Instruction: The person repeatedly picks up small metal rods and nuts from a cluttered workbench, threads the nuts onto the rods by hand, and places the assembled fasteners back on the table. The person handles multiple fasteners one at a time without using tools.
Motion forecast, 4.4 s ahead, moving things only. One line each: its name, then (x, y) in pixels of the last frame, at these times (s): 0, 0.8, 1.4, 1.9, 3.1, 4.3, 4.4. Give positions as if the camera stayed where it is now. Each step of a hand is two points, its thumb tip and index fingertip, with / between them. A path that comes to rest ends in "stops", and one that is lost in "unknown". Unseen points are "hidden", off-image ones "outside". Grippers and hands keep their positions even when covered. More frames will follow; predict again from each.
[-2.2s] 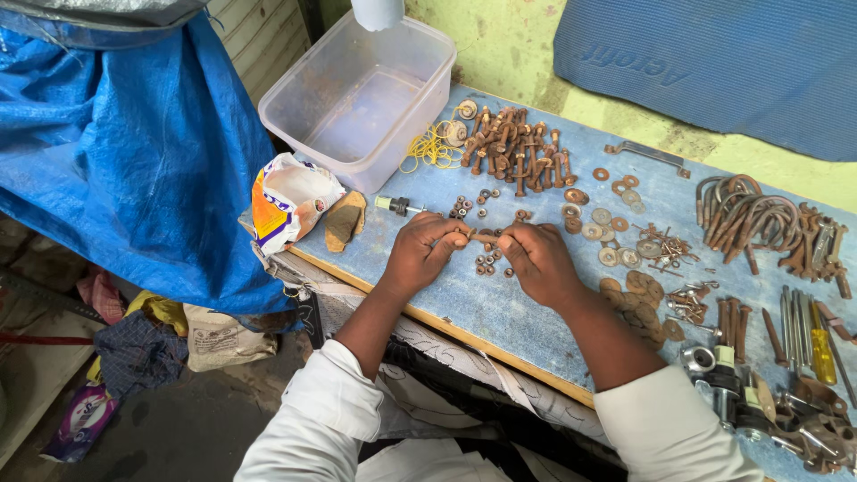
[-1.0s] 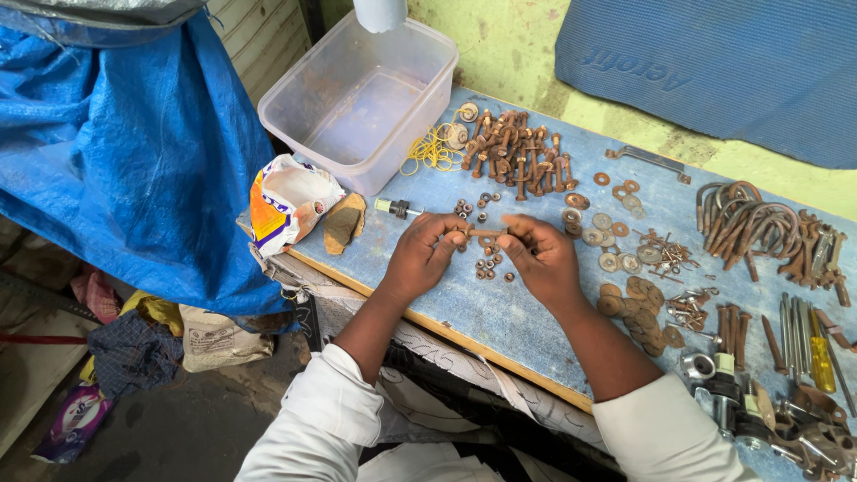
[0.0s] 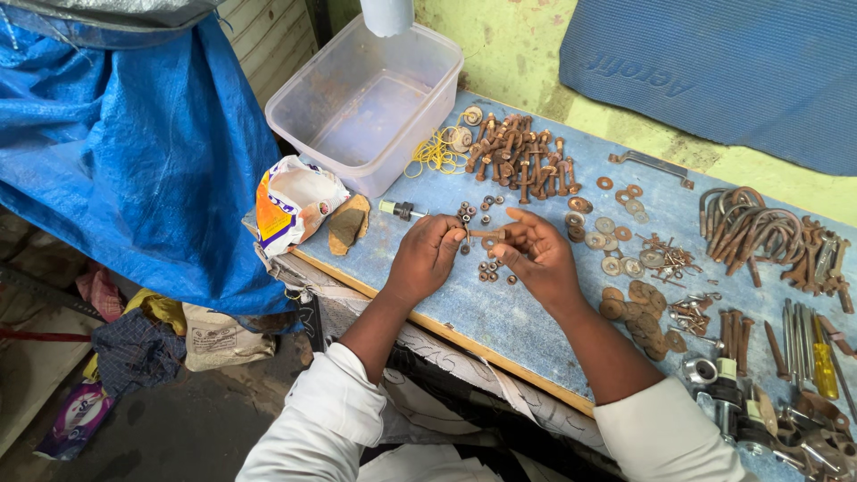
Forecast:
right hand: (501, 251)/(508, 218) (497, 249)/(497, 238) (510, 239)/(509, 227) (518, 232)/(507, 227) (505, 243)/(502, 231) (516, 231)/(505, 254) (521, 233)/(507, 238)

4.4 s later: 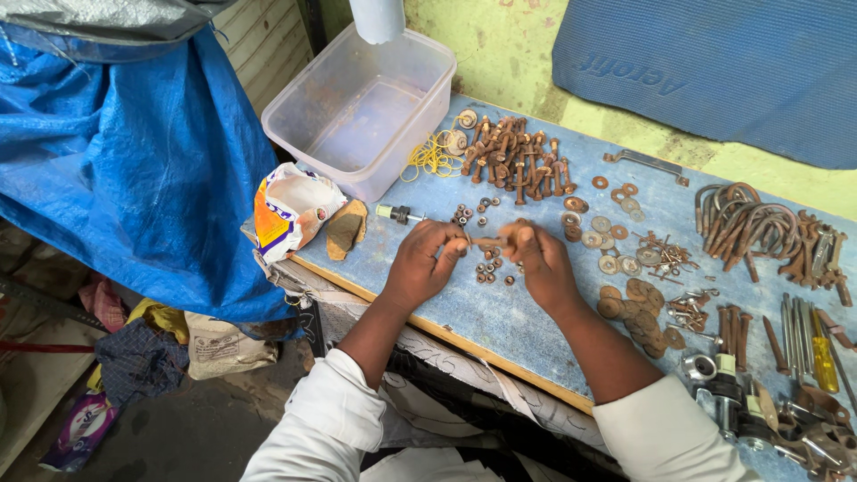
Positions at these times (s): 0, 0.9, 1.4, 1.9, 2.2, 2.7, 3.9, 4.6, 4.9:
left hand: (468, 244)/(461, 239) (470, 250)/(462, 244) (469, 248)/(461, 242) (473, 255)/(464, 247) (467, 245)/(458, 247) (480, 243)/(473, 242) (535, 254)/(525, 213) (532, 261)/(522, 224) (534, 260)/(524, 223)
right hand: (519, 235)/(506, 239) (501, 238)/(503, 258) (494, 252)/(500, 251) (502, 247)/(508, 249) (496, 252)/(501, 232) (507, 243)/(504, 236) (692, 189)/(703, 185) outside outside

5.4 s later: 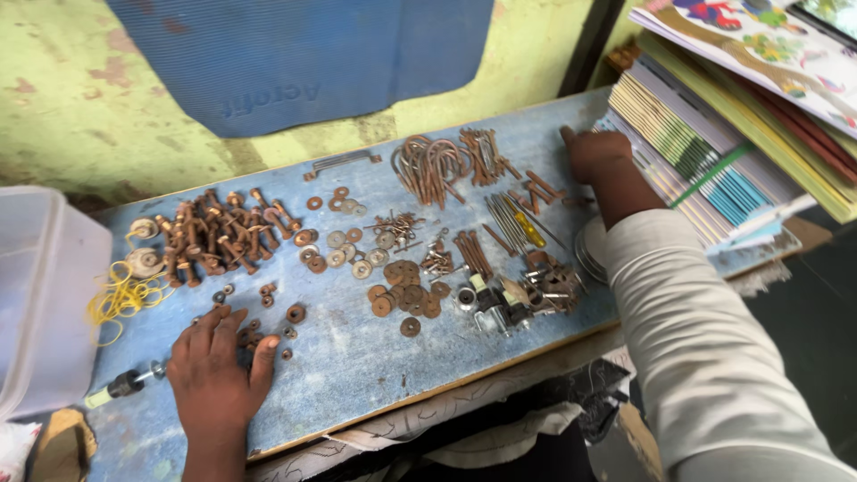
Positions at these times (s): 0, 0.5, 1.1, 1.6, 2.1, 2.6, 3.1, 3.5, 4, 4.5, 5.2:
thick rusty bolt: (570, 138) (566, 148) (339, 243) (148, 378) (162, 369) (186, 341) (208, 329) (207, 335) (207, 334) (204, 339) (216, 337)
large rusty nut: (296, 313) (296, 313) (296, 313) (296, 313) (300, 312) (282, 267) (280, 267) (279, 274) (279, 274) (278, 278) (284, 280)
left hand: (274, 339)/(238, 313) (276, 341)/(240, 317) (277, 343)/(225, 310) (189, 361)/(164, 346) (186, 363)/(168, 351) (203, 343)/(194, 326) (228, 333)/(210, 319) (219, 338)/(203, 321) (220, 336)/(205, 320) (215, 340)/(201, 325) (235, 340)/(213, 328)
right hand: (582, 154)/(567, 130) (567, 162)/(568, 148) (347, 244)/(339, 227) (229, 308)/(221, 296) (309, 327)/(286, 315) (291, 262)/(273, 262) (285, 278)/(271, 255) (279, 288)/(265, 268) (278, 291)/(266, 271) (276, 294)/(264, 274) (278, 284)/(272, 282)

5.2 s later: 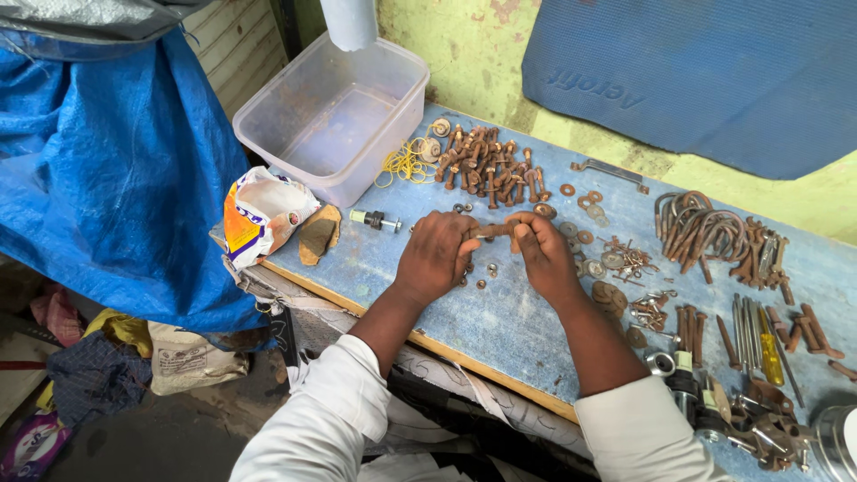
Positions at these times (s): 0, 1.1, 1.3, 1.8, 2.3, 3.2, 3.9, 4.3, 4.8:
left hand: (480, 243)/(472, 224) (471, 235)/(465, 222) (467, 232)/(463, 222) (470, 232)/(467, 222) (468, 231)/(466, 222) (517, 202)/(503, 173) (489, 242)/(488, 213) (495, 279)/(497, 231) (510, 281)/(503, 233)
right hand: (521, 228)/(508, 224) (508, 235)/(505, 252) (508, 252)/(511, 229) (508, 248)/(510, 223) (499, 247)/(504, 228) (513, 230)/(515, 222) (493, 252)/(499, 244) (490, 264)/(498, 255) (603, 345)/(613, 334)

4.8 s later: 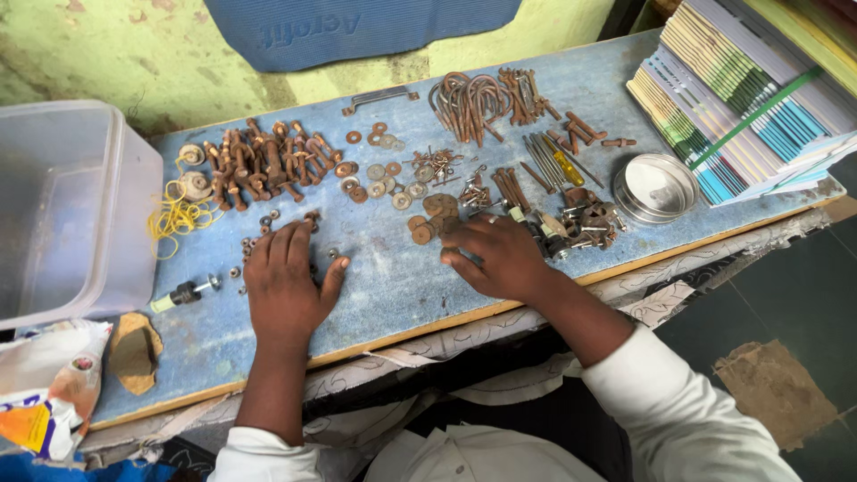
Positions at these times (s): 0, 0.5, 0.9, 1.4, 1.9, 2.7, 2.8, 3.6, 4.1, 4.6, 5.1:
short rusty bolt: hidden hidden (467, 123) (298, 256) (316, 254) (218, 213) (216, 183) hidden hidden hidden hidden
left hand: (344, 260)/(306, 223) (342, 260)/(301, 229) (293, 256)/(248, 228) (292, 270)/(281, 255) (309, 272)/(293, 257) (226, 231)/(229, 216) (224, 196)/(206, 174) (312, 248)/(278, 222) (332, 251)/(289, 223) (343, 250)/(313, 223) (343, 253)/(315, 228)
right hand: (450, 257)/(451, 243) (569, 148)/(575, 134) (468, 124)/(449, 111) (324, 255)/(306, 239) (329, 226)/(331, 241) (314, 261)/(312, 251) (311, 270)/(312, 259) (318, 272)/(321, 254) (589, 101)/(591, 88) (571, 115)/(580, 107) (573, 111)/(592, 114)

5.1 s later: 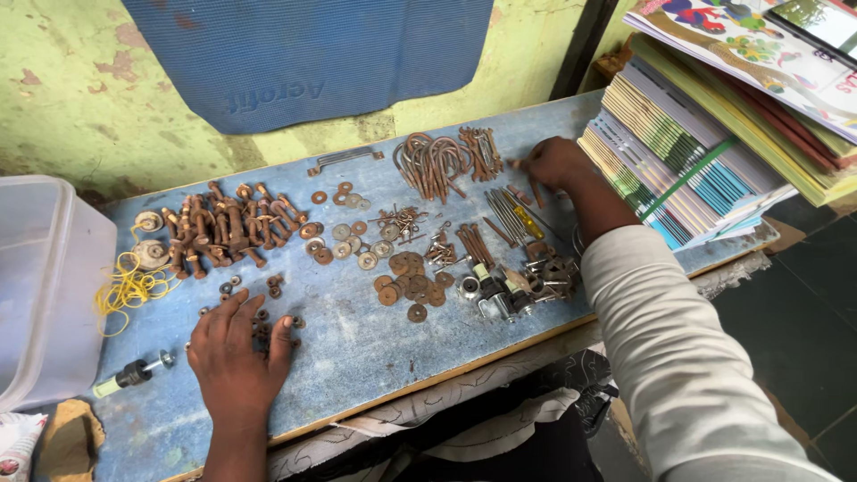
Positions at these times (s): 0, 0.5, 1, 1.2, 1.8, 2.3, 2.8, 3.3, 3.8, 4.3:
slender rusty bolt: (565, 195) (568, 193) (423, 203) (310, 288) (278, 308) (330, 294) (529, 195) (447, 219) (261, 292) (197, 325)
small metal fastener: hidden hidden hidden hidden hidden hidden (581, 180) (467, 199) (310, 218) (329, 222)
left hand: (288, 321)/(257, 297) (288, 321)/(259, 299) (286, 323)/(253, 294) (288, 328)/(256, 301) (267, 320)/(262, 309) (313, 306)/(316, 294) (525, 197)/(528, 189) (466, 239)/(449, 193) (248, 310)/(236, 303) (188, 342)/(181, 337)
right hand: (516, 165)/(535, 166) (574, 202)/(572, 193) (432, 197)/(433, 205) (302, 302)/(307, 294) (413, 185)/(401, 186) (517, 182)/(525, 161) (573, 194)/(575, 172) (470, 215)/(462, 189) (312, 234)/(304, 213) (329, 227)/(323, 217)

